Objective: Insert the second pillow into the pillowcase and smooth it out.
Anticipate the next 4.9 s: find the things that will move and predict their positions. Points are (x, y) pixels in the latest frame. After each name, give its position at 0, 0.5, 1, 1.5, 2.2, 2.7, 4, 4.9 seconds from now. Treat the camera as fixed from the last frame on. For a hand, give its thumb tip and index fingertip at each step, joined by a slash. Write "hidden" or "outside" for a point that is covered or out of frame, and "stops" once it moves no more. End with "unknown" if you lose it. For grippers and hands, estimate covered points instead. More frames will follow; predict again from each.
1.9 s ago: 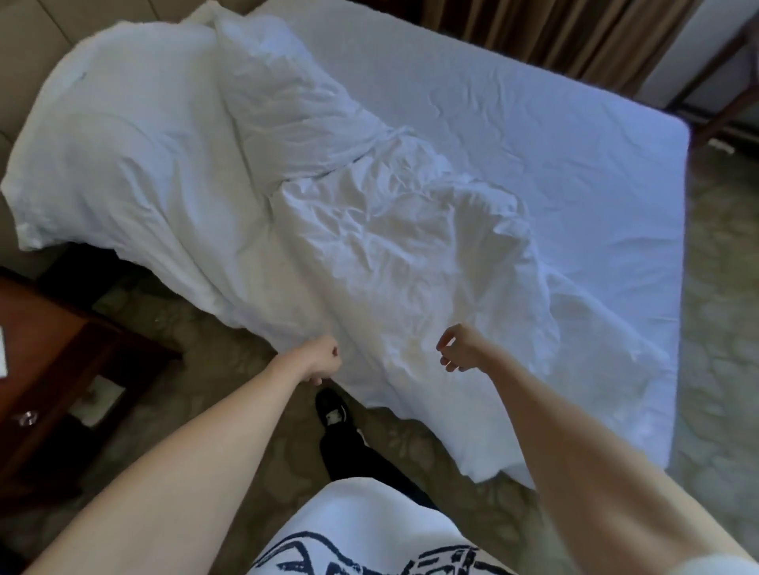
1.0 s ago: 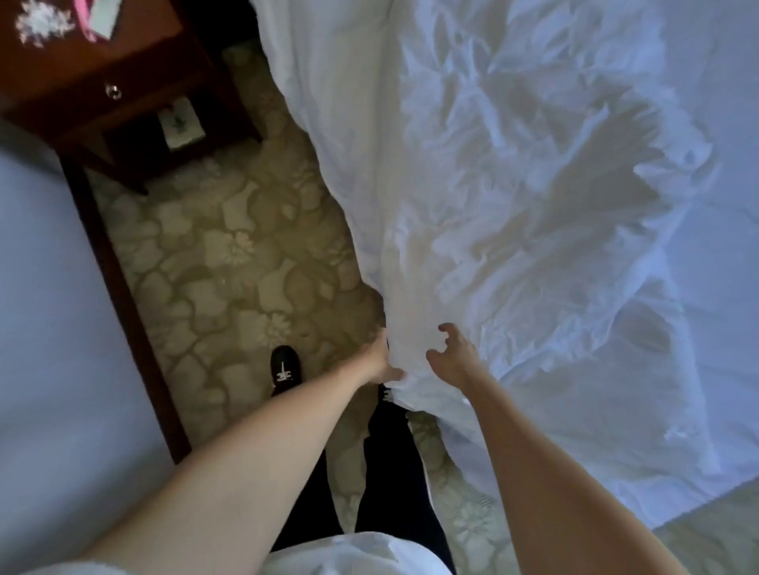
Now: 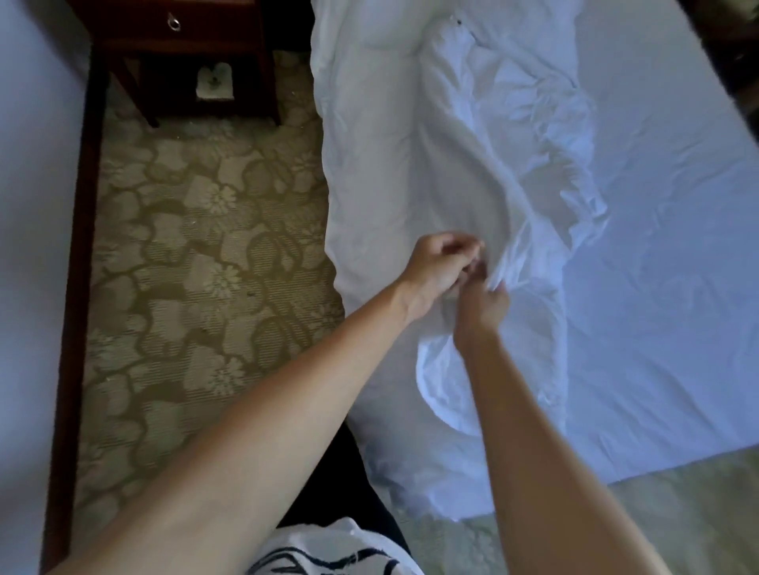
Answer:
white duvet: (451, 166) (465, 149) (492, 149) (533, 186) (527, 198) (545, 193) (617, 255) (680, 224)
left hand: (470, 250)/(477, 252) (603, 375)/(574, 343) (699, 388)/(729, 402) outside outside outside outside outside
right hand: (480, 265)/(471, 266) (675, 304)/(671, 308) outside outside outside outside outside outside

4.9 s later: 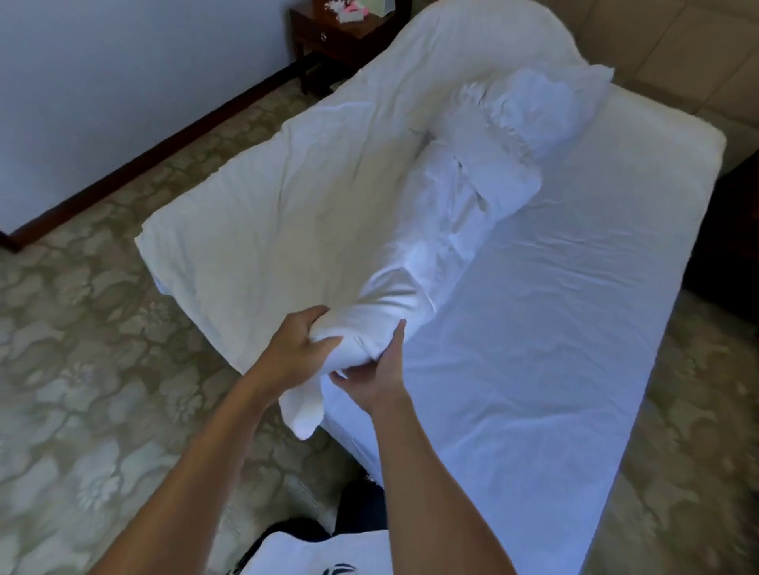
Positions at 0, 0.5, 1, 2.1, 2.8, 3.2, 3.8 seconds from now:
white duvet: (391, 190) (396, 243) (453, 301) (619, 359) outside outside outside
left hand: (342, 333)/(343, 328) (351, 404)/(313, 409) (451, 448)/(432, 441) outside outside outside outside
right hand: (395, 313)/(348, 332) (452, 346)/(437, 349) (498, 390)/(500, 427) (584, 450)/(585, 449) outside/(709, 534) (745, 537)/(714, 527) outside

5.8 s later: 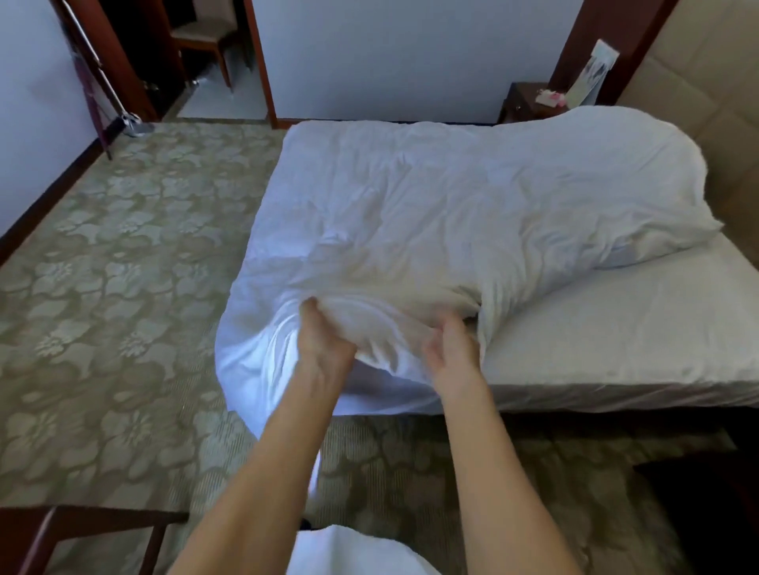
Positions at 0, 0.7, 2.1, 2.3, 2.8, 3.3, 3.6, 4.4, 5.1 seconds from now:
white duvet: (451, 225) (453, 189) (584, 232) (606, 264) (658, 335) (675, 310) outside (704, 243) (740, 225)
left hand: (322, 292)/(337, 287) (451, 238)/(475, 270) (528, 374)/(547, 363) (521, 426)/(471, 397) (561, 464)/(530, 476) (753, 371)/(707, 366) outside (733, 299)/(716, 314) outside
right hand: (428, 312)/(424, 317) (468, 239)/(489, 235) (623, 339)/(608, 336) (654, 380)/(644, 380) outside/(755, 427) outside/(733, 430) outside outside outside

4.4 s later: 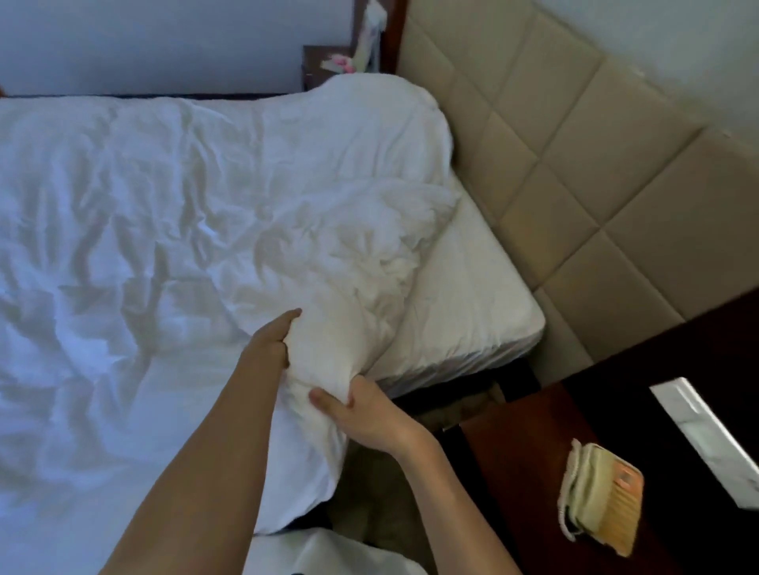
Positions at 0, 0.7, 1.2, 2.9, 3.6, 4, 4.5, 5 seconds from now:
white duvet: (208, 261) (278, 225) (383, 213) (496, 213) (416, 199) (403, 215) (420, 174) (421, 137)
left hand: (307, 313)/(310, 329) (415, 353)/(415, 359) (485, 252)/(472, 257) (638, 297)/(631, 305) (549, 233)/(555, 229) (459, 308)/(450, 304) (439, 179)/(442, 189) (431, 102)/(428, 109)
right hand: (310, 388)/(327, 404) (437, 320)/(430, 327) (506, 301)/(505, 298) (631, 323)/(621, 331) (553, 226)/(570, 225) (608, 188)/(622, 199) (628, 178)/(622, 189) (593, 127)/(570, 124)

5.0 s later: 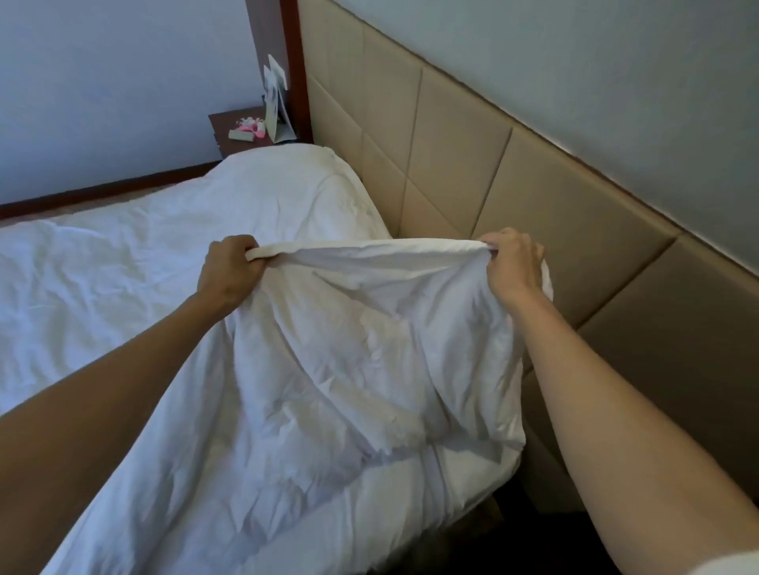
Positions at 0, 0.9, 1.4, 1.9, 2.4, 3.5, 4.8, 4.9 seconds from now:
white duvet: (249, 320) (161, 355) (161, 355) (161, 355) (161, 355) outside outside outside
left hand: (265, 254)/(261, 267) (261, 386)/(261, 390) (143, 556)/(151, 560) outside outside outside unknown
right hand: (510, 251)/(479, 244) (386, 353)/(389, 355) (341, 430)/(343, 434) (195, 570)/(198, 558) outside outside outside outside

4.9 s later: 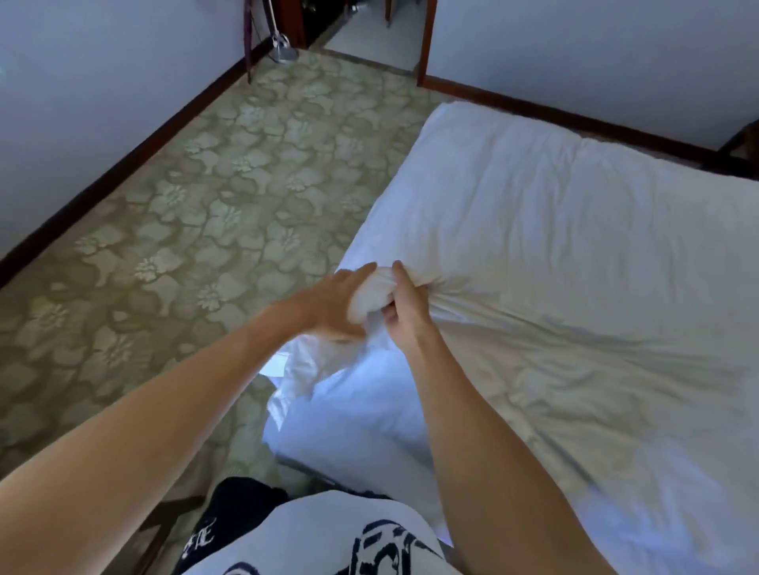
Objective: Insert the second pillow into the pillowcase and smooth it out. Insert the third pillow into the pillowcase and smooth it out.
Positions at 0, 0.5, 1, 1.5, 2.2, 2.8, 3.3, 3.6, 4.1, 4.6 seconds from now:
white duvet: (546, 296) (502, 249) (391, 158) (387, 133) (430, 31) (583, 263) stops
left hand: (368, 331)/(372, 265) (318, 237)/(343, 224) (312, 195)/(351, 198) (300, 165)/(326, 176) (400, 66)/(416, 68) (384, 84)/(392, 90) (391, 60)/(390, 63) (436, 30)/(436, 37) outside/(488, 0) outside
right hand: (391, 266)/(389, 272) (380, 229)/(385, 240) (376, 204)/(385, 221) (346, 178)/(350, 185) (468, 93)/(455, 80) (388, 79)/(388, 74) (391, 70)/(389, 70) (441, 59)/(438, 42) (507, 21)/(508, 8) (548, 13)/outside

